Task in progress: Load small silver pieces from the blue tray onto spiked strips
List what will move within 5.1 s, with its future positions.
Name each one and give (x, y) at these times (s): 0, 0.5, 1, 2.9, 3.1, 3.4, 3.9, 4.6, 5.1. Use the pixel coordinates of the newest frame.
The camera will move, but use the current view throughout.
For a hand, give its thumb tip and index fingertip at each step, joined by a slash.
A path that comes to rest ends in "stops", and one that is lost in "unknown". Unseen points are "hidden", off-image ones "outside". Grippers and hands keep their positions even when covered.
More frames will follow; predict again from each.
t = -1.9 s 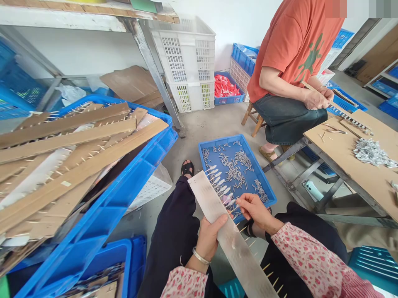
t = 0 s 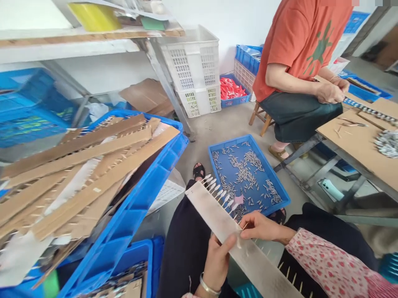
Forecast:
pale spiked cardboard strip: (241, 246) (208, 228) (204, 232) hidden hidden (203, 216) (210, 220) outside (254, 297)
pink paper slip: (238, 201) (238, 201) hidden (237, 187) (240, 164) (230, 171) stops
handful of small silver pieces: hidden hidden hidden hidden hidden hidden (243, 197) (265, 248) (254, 235)
left hand: (235, 236)/(232, 225) (218, 225)/(213, 215) (211, 163)/(204, 159) unknown
right hand: (242, 235)/(241, 234) (248, 203)/(249, 201) unknown

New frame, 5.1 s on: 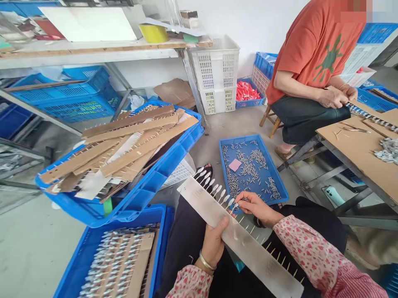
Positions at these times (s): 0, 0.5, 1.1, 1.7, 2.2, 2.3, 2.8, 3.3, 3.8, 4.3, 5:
right hand: (238, 203)/(237, 204) (238, 204)/(237, 205) (236, 205)/(238, 210) (235, 206)/(236, 210) (244, 195)/(244, 196) (245, 194)/(245, 194) (246, 191)/(243, 196) (242, 198)/(243, 200) (241, 201)/(241, 203) (236, 202)/(240, 207) (234, 203)/(239, 208)

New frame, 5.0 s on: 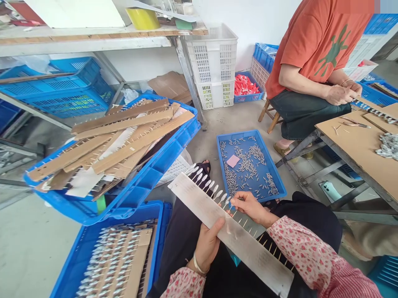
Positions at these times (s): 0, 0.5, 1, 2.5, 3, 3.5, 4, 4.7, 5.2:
left hand: (223, 217)/(220, 206) (224, 218)/(220, 206) (224, 217)/(219, 205) (223, 219)/(223, 210) (223, 220)/(223, 211) (223, 219)/(223, 211) (223, 219)/(223, 211) (225, 219)/(225, 215) (227, 226)/(228, 217)

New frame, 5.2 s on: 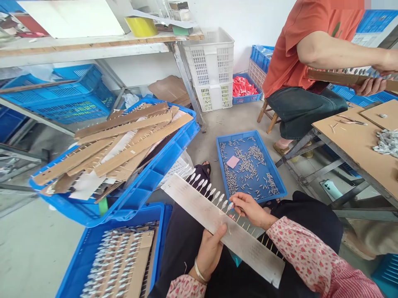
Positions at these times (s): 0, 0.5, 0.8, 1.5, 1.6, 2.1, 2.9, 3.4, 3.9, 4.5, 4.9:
right hand: (233, 199)/(233, 201) (240, 193)/(236, 196) (240, 195)/(240, 198) (239, 199)/(238, 205) (238, 199)/(241, 207) (235, 204)/(238, 212) (235, 202)/(238, 210) (235, 204)/(238, 212) (232, 210)/(233, 218) (235, 203)/(233, 203) (242, 195)/(242, 196)

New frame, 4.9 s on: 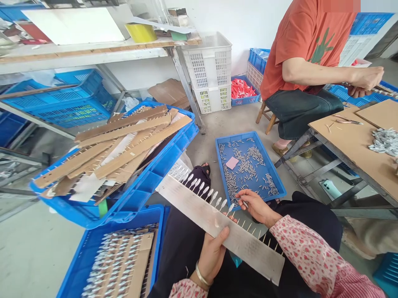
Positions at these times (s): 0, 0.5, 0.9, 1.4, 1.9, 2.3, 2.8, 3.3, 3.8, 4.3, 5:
right hand: (240, 195)/(240, 196) (241, 190)/(241, 195) (240, 193)/(242, 198) (239, 201)/(240, 201) (236, 198)/(238, 202) (235, 202)/(236, 206) (233, 206)/(236, 210) (240, 197)/(241, 196) (241, 197)/(242, 200) (241, 200)/(241, 206) (241, 208)/(240, 207)

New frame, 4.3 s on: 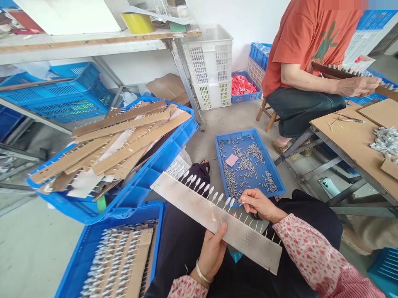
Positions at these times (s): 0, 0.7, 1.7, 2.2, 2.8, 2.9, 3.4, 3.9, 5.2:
left hand: (224, 222)/(226, 213) (224, 221)/(227, 214) (227, 221)/(226, 214) (227, 222)/(226, 218) (233, 229)/(230, 218) (233, 228)/(230, 217) (233, 229)/(228, 219) stops
right hand: (240, 197)/(241, 204) (240, 205)/(239, 204) (238, 205)/(235, 205) (235, 213)/(234, 211) (244, 197)/(242, 190) (245, 192)/(242, 189) (232, 216)/(234, 219) (238, 199)/(243, 206) (242, 198)/(245, 203)

